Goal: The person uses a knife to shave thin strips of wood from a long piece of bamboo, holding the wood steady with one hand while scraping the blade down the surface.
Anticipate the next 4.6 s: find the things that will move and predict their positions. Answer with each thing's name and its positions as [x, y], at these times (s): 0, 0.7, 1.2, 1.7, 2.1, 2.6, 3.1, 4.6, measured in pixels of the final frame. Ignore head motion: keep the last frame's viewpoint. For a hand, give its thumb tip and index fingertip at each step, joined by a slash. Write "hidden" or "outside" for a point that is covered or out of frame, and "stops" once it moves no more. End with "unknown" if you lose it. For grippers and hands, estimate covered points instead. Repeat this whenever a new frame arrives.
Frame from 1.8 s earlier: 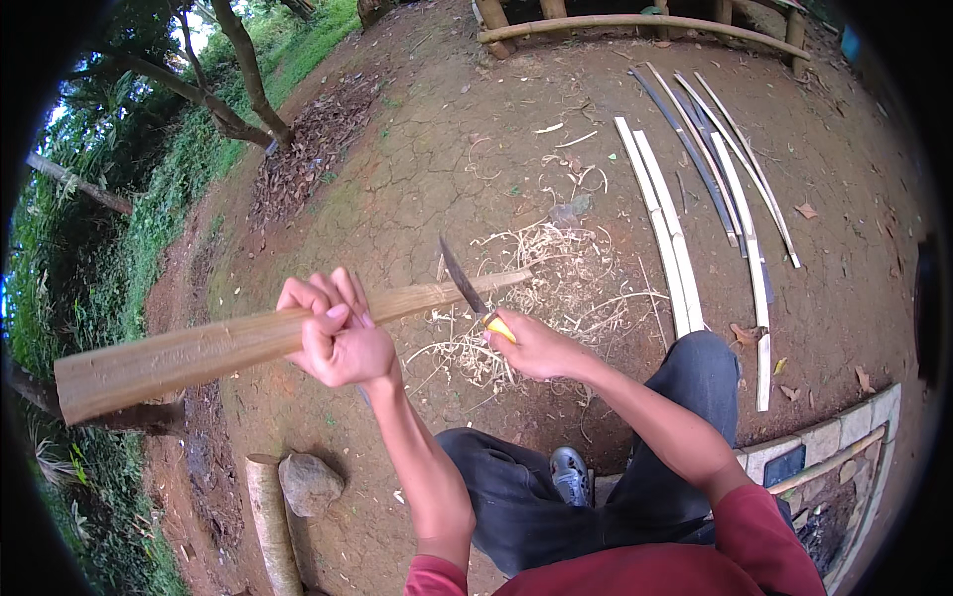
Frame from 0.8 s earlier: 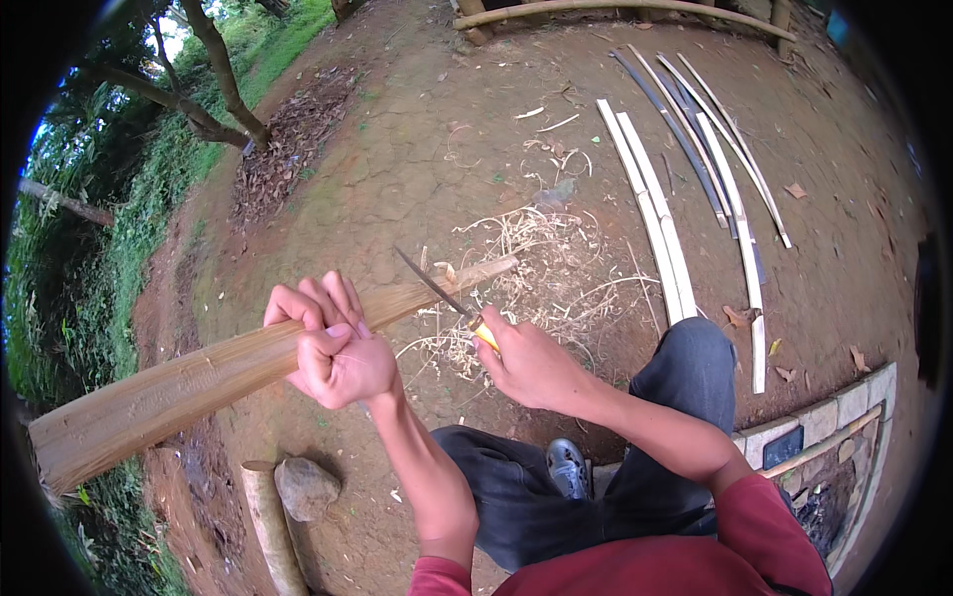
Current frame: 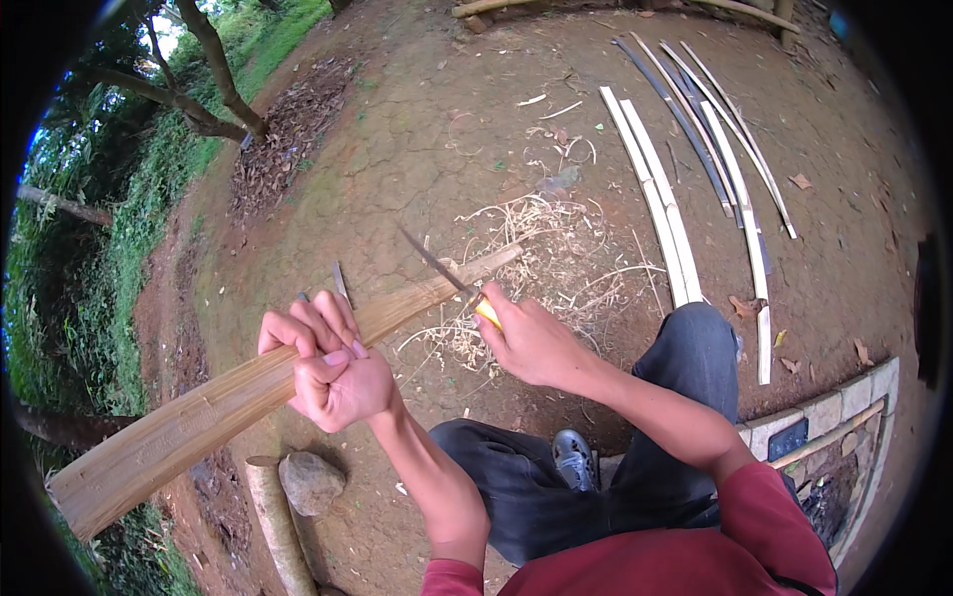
long wide tan bamboo slat: [286, 372] [293, 370] [315, 348] [312, 352] [332, 337] [300, 349] [290, 341] [334, 311]
yellow-handled knife: [459, 285] [459, 294] [478, 297] [442, 310] [441, 296] [462, 282] [469, 283] [504, 216]
left hand: [330, 349]/[311, 355] [313, 356]/[294, 358] [312, 351]/[294, 354] [313, 357]/[294, 359] [321, 347]/[297, 354] [289, 348]/[273, 351] [315, 322]/[301, 336] [388, 286]/[364, 311]
right hand: [485, 321]/[495, 305] [483, 336]/[489, 316] [505, 331]/[502, 322] [486, 342]/[489, 319] [483, 332]/[492, 315] [480, 316]/[487, 305] [493, 314]/[501, 303] [519, 271]/[526, 263]

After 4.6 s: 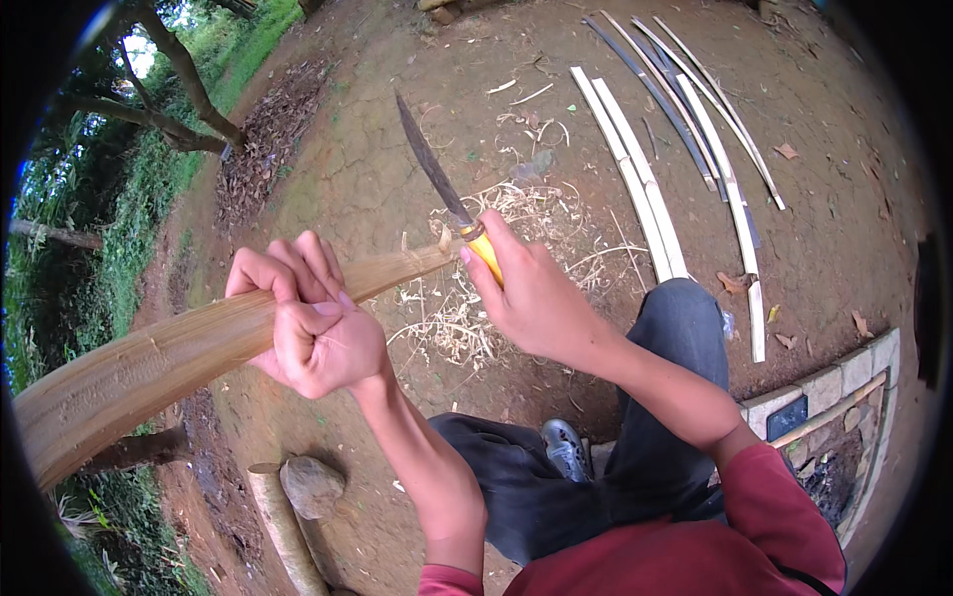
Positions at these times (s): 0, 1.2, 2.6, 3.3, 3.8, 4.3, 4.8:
long wide tan bamboo slat: [268, 320] [245, 329] [279, 312] [291, 309] [284, 313] [268, 321] [266, 323]
yellow-handled knife: [456, 206] [452, 262] [427, 256] [435, 261] [430, 263] [430, 266] [438, 269]
left hand: [317, 292]/[296, 318] [287, 307]/[268, 319] [275, 328]/[248, 334] [282, 322]/[254, 324] [276, 324]/[251, 325] [266, 323]/[245, 327] [258, 327]/[245, 330]
right hand: [475, 261]/[483, 252] [477, 296]/[489, 286] [463, 299]/[467, 278] [469, 296]/[477, 283] [459, 292]/[469, 276] [456, 296]/[469, 280] [464, 296]/[473, 286]

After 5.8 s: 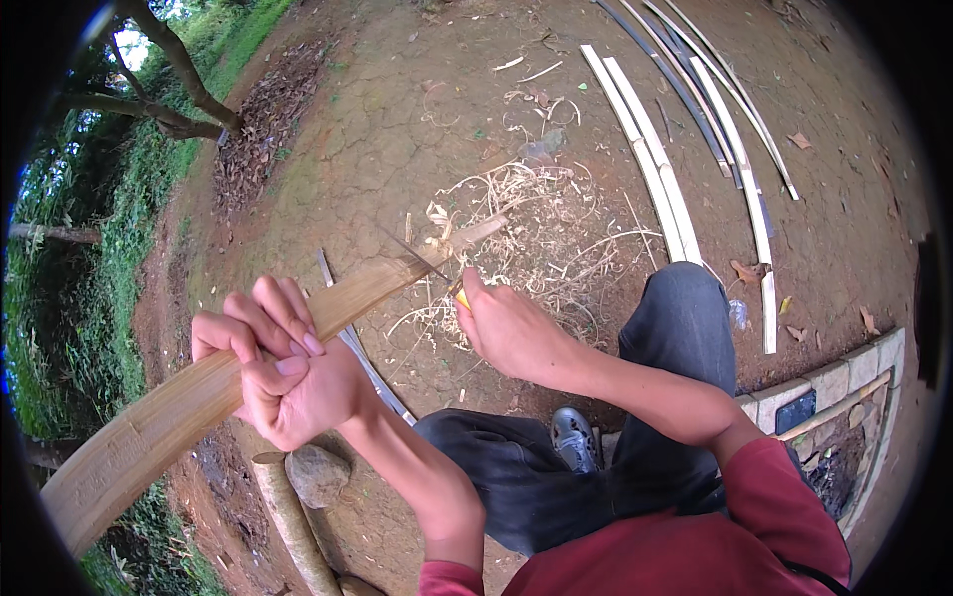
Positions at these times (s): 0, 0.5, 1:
long wide tan bamboo slat: [280, 343] [278, 315] [268, 333]
yellow-handled knife: [432, 267] [444, 249] [442, 241]
left hand: [275, 353]/[250, 351] [265, 329]/[241, 334] [249, 344]/[226, 344]
right hand: [469, 303]/[480, 289] [481, 281]/[484, 272] [474, 286]/[485, 274]

